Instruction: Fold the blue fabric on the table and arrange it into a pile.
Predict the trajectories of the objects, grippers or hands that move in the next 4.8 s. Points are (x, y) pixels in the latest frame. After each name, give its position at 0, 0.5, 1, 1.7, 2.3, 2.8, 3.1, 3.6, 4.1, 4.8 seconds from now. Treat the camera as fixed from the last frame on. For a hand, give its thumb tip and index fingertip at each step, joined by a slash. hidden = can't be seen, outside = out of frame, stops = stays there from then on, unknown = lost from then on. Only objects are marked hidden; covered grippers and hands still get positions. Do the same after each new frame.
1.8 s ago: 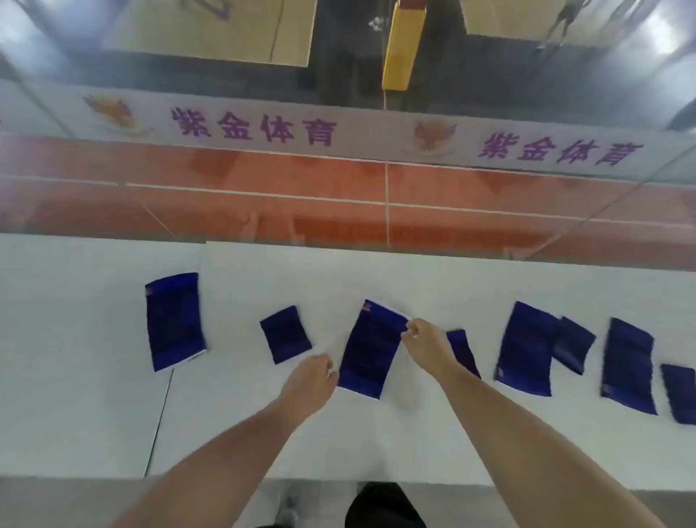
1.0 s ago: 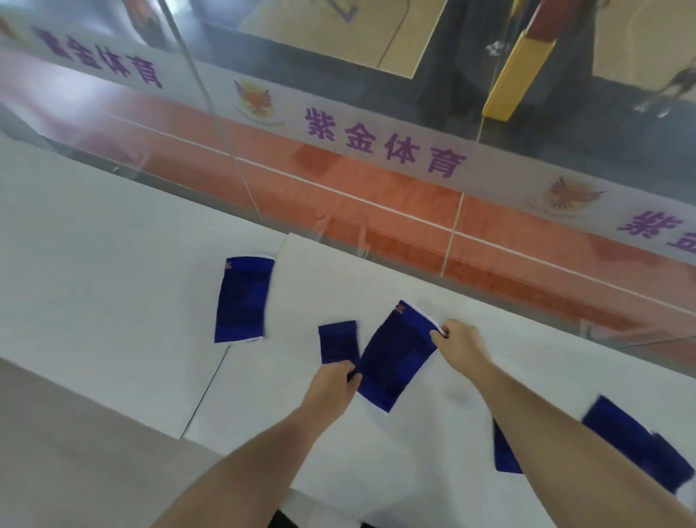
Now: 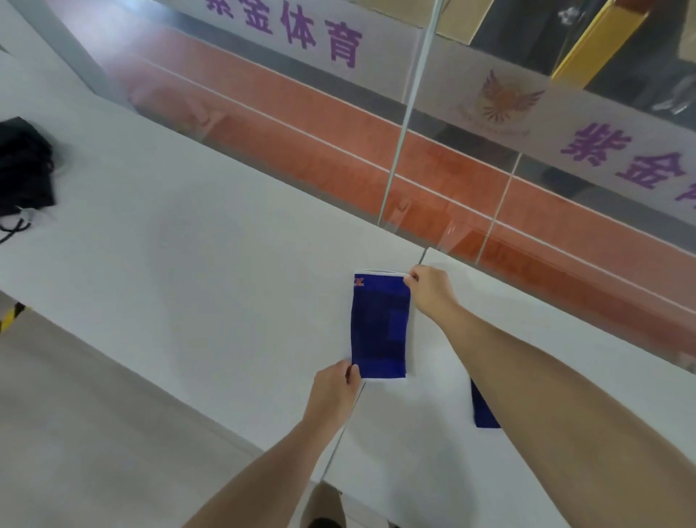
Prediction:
large blue fabric sleeve with white trim: (380, 326) (380, 326) (368, 348) (368, 339) stops
left hand: (351, 365)/(351, 386) (367, 380)/(360, 359) (336, 393)/(333, 381) (551, 460)/(527, 461) outside outside outside outside outside outside
right hand: (411, 279)/(412, 290) (400, 294)/(403, 281) (425, 334)/(427, 334) outside outside outside outside outside outside outside

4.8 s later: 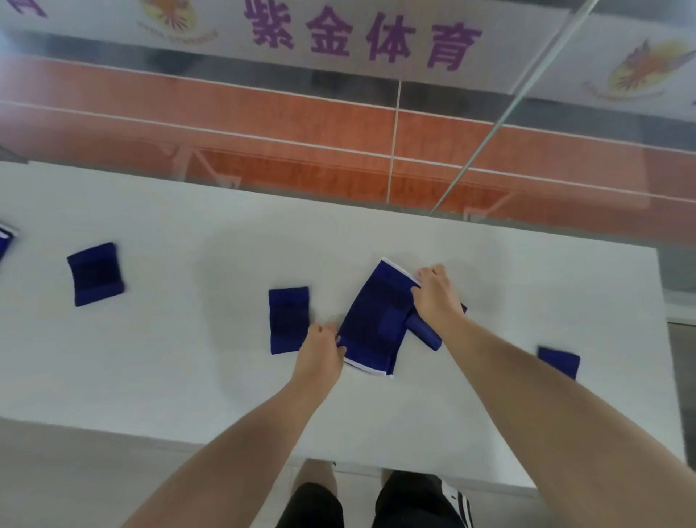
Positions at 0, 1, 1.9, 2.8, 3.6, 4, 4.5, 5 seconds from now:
large blue fabric sleeve with white trim: (376, 322) (239, 321) outside (25, 282) (68, 284) (69, 273) stops
large blue fabric sleeve with white trim: (376, 317) (225, 320) outside hidden hidden hidden hidden hidden
small blue fabric band: (96, 273) (96, 273) (96, 273) (96, 273) (96, 273) (96, 273) (172, 317) (208, 303)
left hand: (340, 345)/(335, 338) (174, 384)/(181, 375) outside outside (45, 313)/(68, 290) (122, 301)/(115, 322) (138, 303)/(149, 286) (205, 292)/(211, 293)
right hand: (421, 287)/(421, 287) (281, 264)/(281, 267) outside (9, 334)/(19, 338) (108, 315)/(129, 300) (207, 335)/(206, 345) (288, 354)/(288, 360) (296, 342)/(295, 347)

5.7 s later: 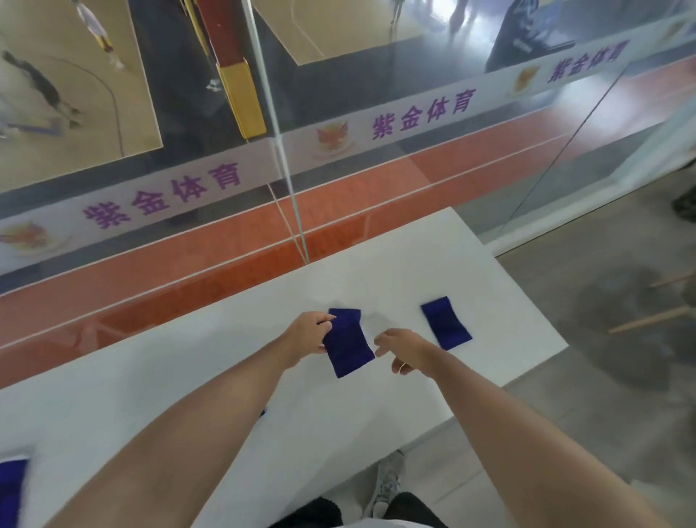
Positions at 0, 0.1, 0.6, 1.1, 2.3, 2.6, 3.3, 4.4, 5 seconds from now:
small blue fabric band: (348, 347) (361, 341) (344, 337) (340, 322) outside outside outside outside outside
small blue fabric band: (346, 314) (346, 314) (346, 314) (344, 331) (84, 524) outside outside outside hidden
left hand: (324, 327)/(337, 329) (339, 322)/(350, 323) (331, 324)/(330, 323) (333, 314)/(330, 309) outside outside outside outside outside
right hand: (380, 344)/(376, 348) (382, 346)/(380, 351) (361, 350)/(364, 364) (354, 336)/(362, 348) (98, 508)/(133, 502) outside outside outside outside

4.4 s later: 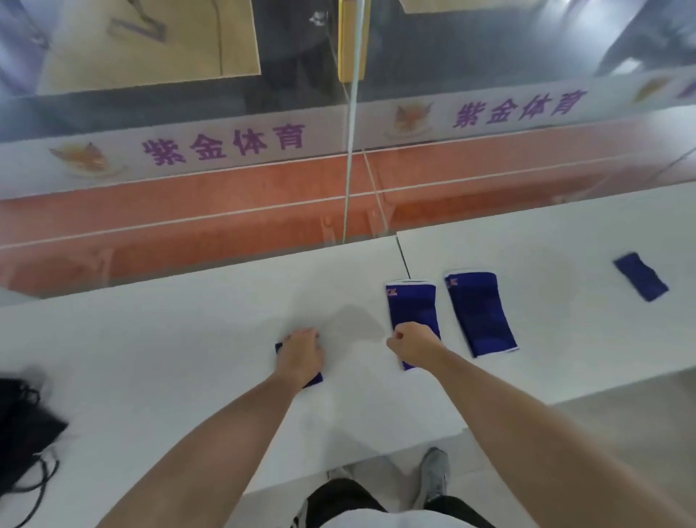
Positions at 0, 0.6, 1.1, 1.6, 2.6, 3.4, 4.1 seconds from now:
small blue fabric band: (641, 277) (641, 277) (641, 277) (642, 277) outside outside outside
left hand: (319, 346)/(317, 339) (606, 338)/(605, 355) outside/(687, 304) (627, 267)/(616, 259) outside outside outside
right hand: (394, 341)/(400, 349) (680, 352)/(684, 362) outside (665, 283)/(662, 280) outside outside outside

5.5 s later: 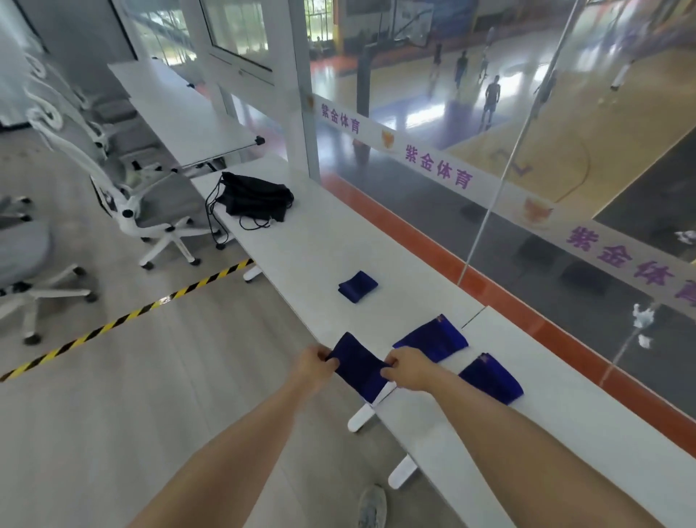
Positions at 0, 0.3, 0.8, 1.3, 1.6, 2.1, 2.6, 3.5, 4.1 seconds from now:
large blue fabric sleeve with white trim: (492, 379) (492, 379) (492, 379) (492, 379) (492, 379) (492, 379) (477, 396) stops
small blue fabric band: (360, 367) (373, 302) (385, 307) (390, 313) stops
small blue fabric band: (360, 367) (373, 301) (385, 306) (390, 313) stops
left hand: (334, 362)/(334, 359) (353, 291)/(351, 293) (382, 284)/(382, 286) (379, 315)/(392, 312) (390, 317)/(399, 316) (452, 361)/(464, 363) (439, 407)/(454, 397) (463, 377)/(463, 380) (463, 391)/(479, 377)
right hand: (383, 372)/(388, 372) (394, 307)/(403, 312) (389, 316)/(390, 330) (388, 321)/(388, 333) (417, 333)/(414, 338) (492, 395)/(486, 397) (458, 428)/(474, 406) (494, 411)/(492, 414) (478, 408)/(491, 398)

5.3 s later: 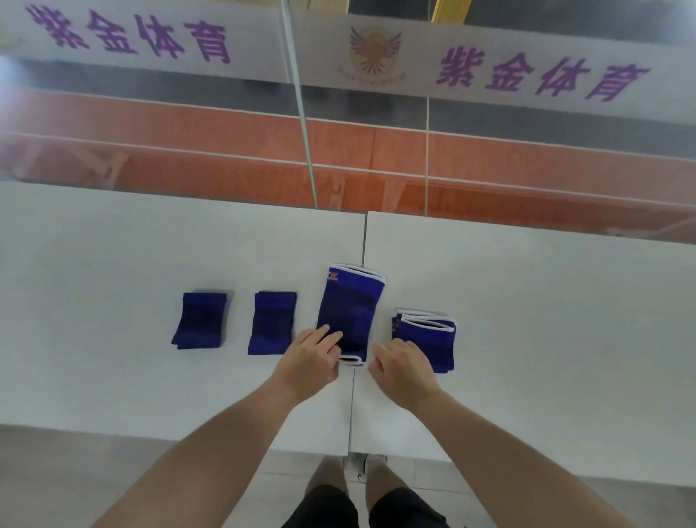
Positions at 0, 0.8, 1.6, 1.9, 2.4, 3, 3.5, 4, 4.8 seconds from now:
large blue fabric sleeve with white trim: (348, 314) (351, 336) (353, 334) stops
large blue fabric sleeve with white trim: (350, 309) (351, 333) (353, 330) stops
small blue fabric band: (272, 322) (272, 322) (272, 322) (272, 322) (272, 322) (273, 318) (262, 330) (269, 321) (250, 315)
small blue fabric band: (272, 320) (272, 320) (272, 320) (272, 320) (272, 320) (270, 316) (259, 330) (267, 321) (250, 315)
left hand: (332, 367)/(330, 358) (334, 349)/(334, 341) (341, 353)/(342, 321) (343, 356)/(344, 323) (273, 356)/(278, 329) (257, 355)/(259, 334) (251, 345)/(256, 331) (264, 324)/(264, 307) (187, 367)/(192, 339)
right hand: (374, 355)/(379, 362) (367, 350)/(364, 352) (370, 353)/(366, 330) (363, 358)/(364, 327) (327, 360)/(321, 343) (277, 357)/(282, 331) (275, 341)/(277, 334) (280, 317)/(289, 310) (219, 338)/(226, 348)

